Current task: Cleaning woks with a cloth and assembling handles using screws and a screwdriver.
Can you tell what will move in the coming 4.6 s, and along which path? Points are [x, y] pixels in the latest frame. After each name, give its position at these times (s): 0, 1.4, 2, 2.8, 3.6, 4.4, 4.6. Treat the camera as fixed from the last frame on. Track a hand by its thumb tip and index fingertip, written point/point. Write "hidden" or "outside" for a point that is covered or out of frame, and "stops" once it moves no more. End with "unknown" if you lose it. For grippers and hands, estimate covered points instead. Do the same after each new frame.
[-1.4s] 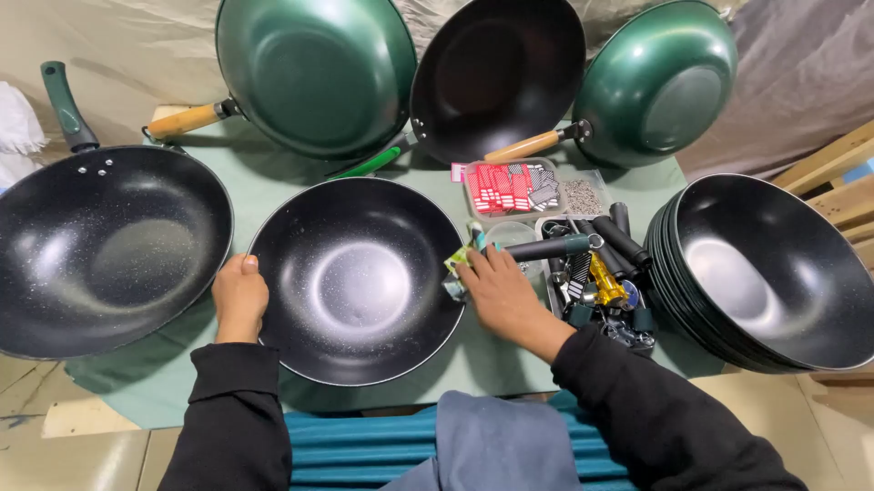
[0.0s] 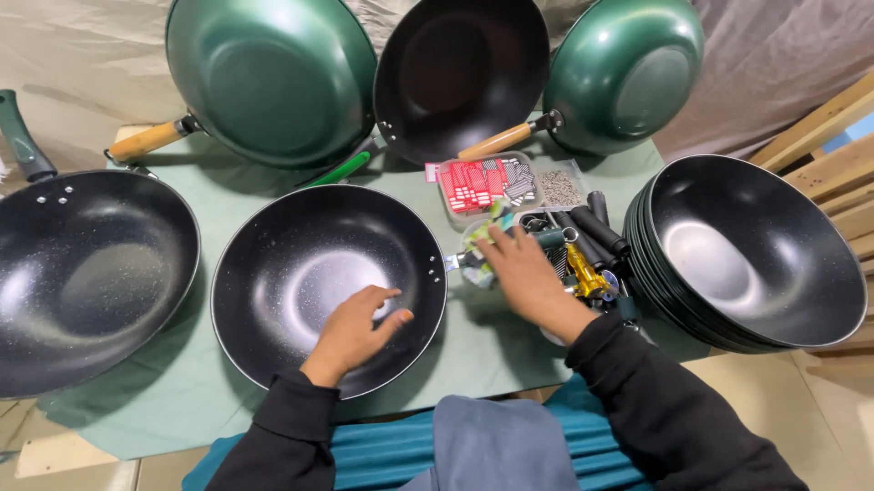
green patterned cloth: [485, 247] [510, 244] [499, 248] [515, 245] [544, 222] [474, 245] [479, 249]
left hand: [410, 311]/[399, 295] [428, 345]/[439, 295] stops
right hand: [505, 267]/[477, 240] [532, 259]/[500, 233] [493, 267]/[475, 243] [523, 273]/[504, 242] [522, 239]/[530, 228] [454, 268]/[451, 248] [449, 269]/[446, 253]

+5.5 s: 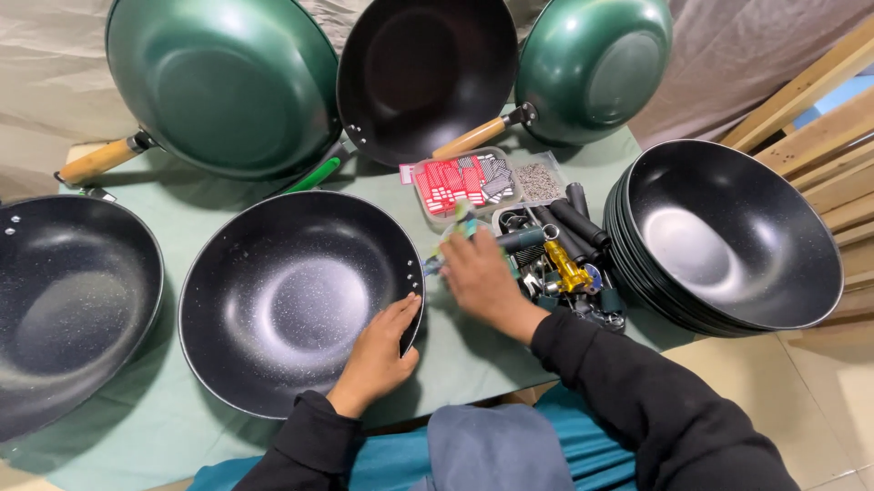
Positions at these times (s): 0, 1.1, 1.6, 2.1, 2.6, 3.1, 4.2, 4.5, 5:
green patterned cloth: [464, 237] [527, 217] [450, 252] [451, 253] [449, 240] [523, 217] [397, 287] [389, 302] [398, 307]
left hand: [408, 351]/[420, 297] [407, 351]/[420, 298] [408, 351]/[420, 298] [409, 351]/[422, 300] [408, 352]/[422, 301] [408, 353]/[422, 300] [425, 345]/[412, 316] [390, 321]/[382, 275] [383, 343]/[396, 296]
right hand: [442, 264]/[442, 240] [533, 206]/[536, 220] [433, 281]/[422, 255] [435, 284]/[427, 268] [433, 279]/[425, 255] [512, 218]/[524, 225] [400, 307]/[381, 283] [438, 319]/[387, 272] [453, 274]/[451, 260]

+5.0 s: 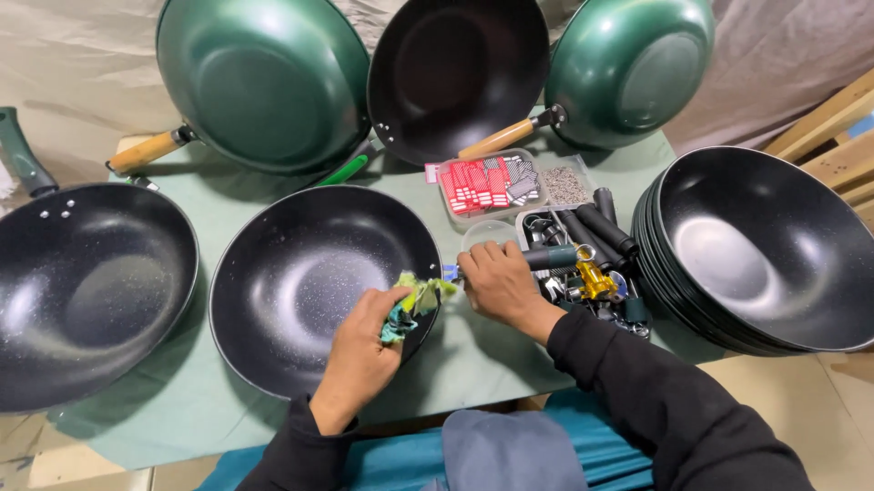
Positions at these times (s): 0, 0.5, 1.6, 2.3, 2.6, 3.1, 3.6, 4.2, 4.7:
green wok with speckled black interior and black-green handle: [326, 292] [327, 290] [372, 289] [374, 292] [373, 291] stops
green patterned cloth: [411, 303] [280, 350] [403, 256] [295, 254] [325, 268] [424, 270] [432, 286] [414, 200] [306, 206]
left hand: [395, 337]/[409, 292] [310, 355]/[277, 351] [425, 288]/[431, 252] [305, 270]/[288, 246] [344, 295]/[330, 260] [452, 297]/[456, 267] [457, 332]/[461, 294] [429, 212]/[426, 200] [307, 217]/[307, 198]
right hand: [470, 273]/[468, 259] [479, 270]/[492, 258] [481, 282]/[499, 296] [470, 278]/[486, 280] [470, 278]/[485, 276] [476, 269]/[485, 277] [481, 260]/[496, 277] [472, 254]/[492, 279] [474, 255]/[486, 277]

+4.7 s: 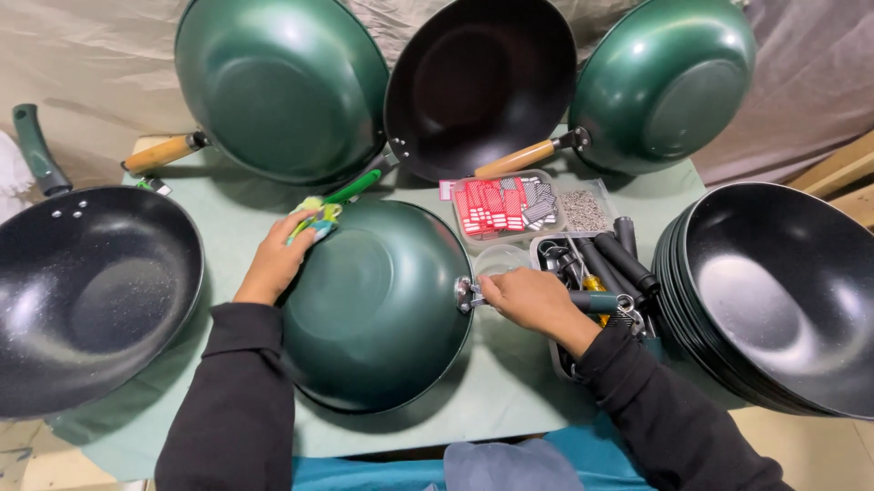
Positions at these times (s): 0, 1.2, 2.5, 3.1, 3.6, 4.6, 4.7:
green patterned cloth: [315, 218] [401, 331] [445, 231] [372, 190] [270, 248] [407, 342] [428, 327]
left hand: [315, 230]/[317, 209] [431, 370]/[425, 325] [469, 258]/[467, 245] [365, 196]/[370, 190] [267, 260]/[274, 254] [443, 394]/[425, 344] [458, 376]/[456, 328]

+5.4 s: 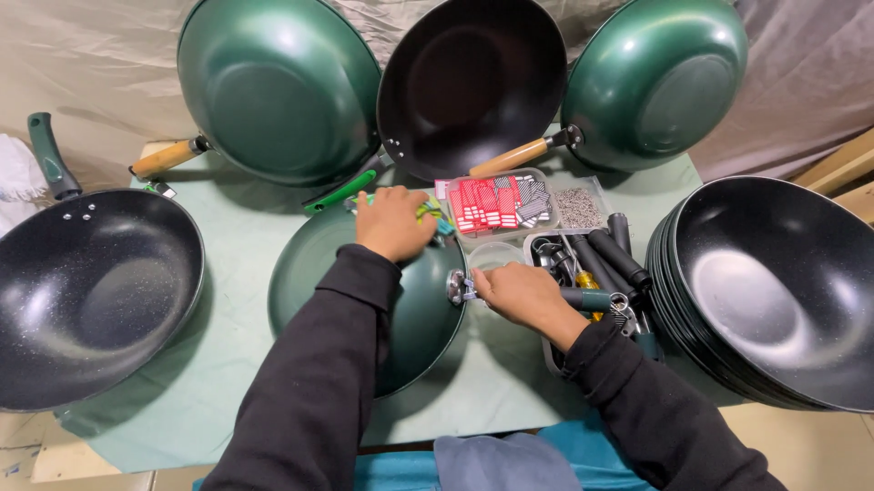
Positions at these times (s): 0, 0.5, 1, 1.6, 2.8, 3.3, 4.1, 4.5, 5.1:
green patterned cloth: [417, 213] [330, 214] [282, 293] [406, 308] [377, 303] [406, 235] [317, 281] [419, 307] [437, 274]
left hand: [428, 218]/[425, 201] [327, 214]/[323, 203] [279, 305]/[261, 298] [431, 351]/[430, 299] [402, 343]/[382, 294] [430, 256]/[418, 220] [338, 308]/[307, 273] [447, 340]/[450, 298] [464, 331]/[472, 277]

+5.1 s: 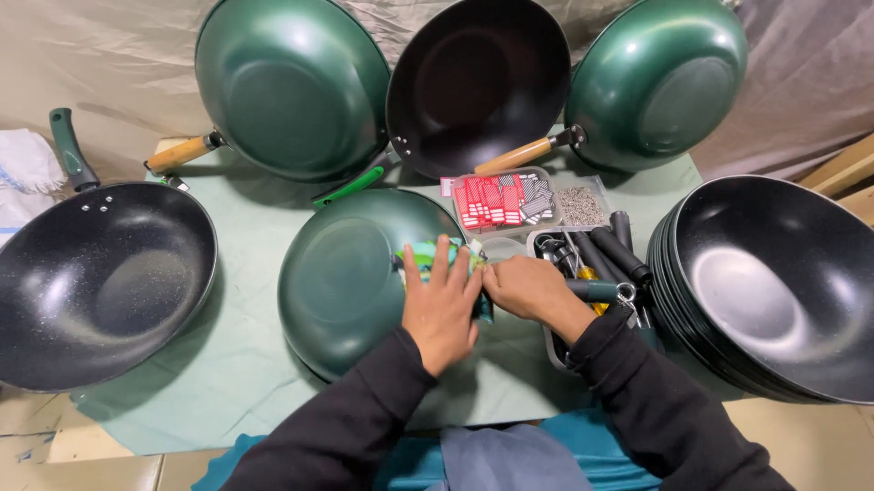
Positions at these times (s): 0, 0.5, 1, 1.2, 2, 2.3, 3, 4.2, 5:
green wok with speckled black interior and black-green handle: [376, 286] [375, 287] [372, 284] [372, 285] [368, 275] [367, 271] [364, 270] [364, 275] [365, 280]
green patterned cloth: [442, 265] [442, 259] [435, 237] [439, 241] [431, 232] [428, 227] [423, 223] [425, 228] [527, 230]
left hand: [468, 321]/[477, 268] [474, 285]/[475, 253] [480, 255]/[470, 255] [479, 257]/[470, 257] [465, 242]/[466, 242] [460, 240]/[464, 236] [454, 238]/[461, 231] [456, 246]/[462, 237] [546, 258]/[546, 230]
right hand: [486, 269]/[502, 290] [482, 264]/[501, 285] [481, 257]/[498, 276] [495, 259]/[507, 274] [626, 226]/[614, 234] [605, 235]/[606, 209] [591, 270]/[613, 202] [646, 225]/[611, 217] [649, 228]/[598, 225]

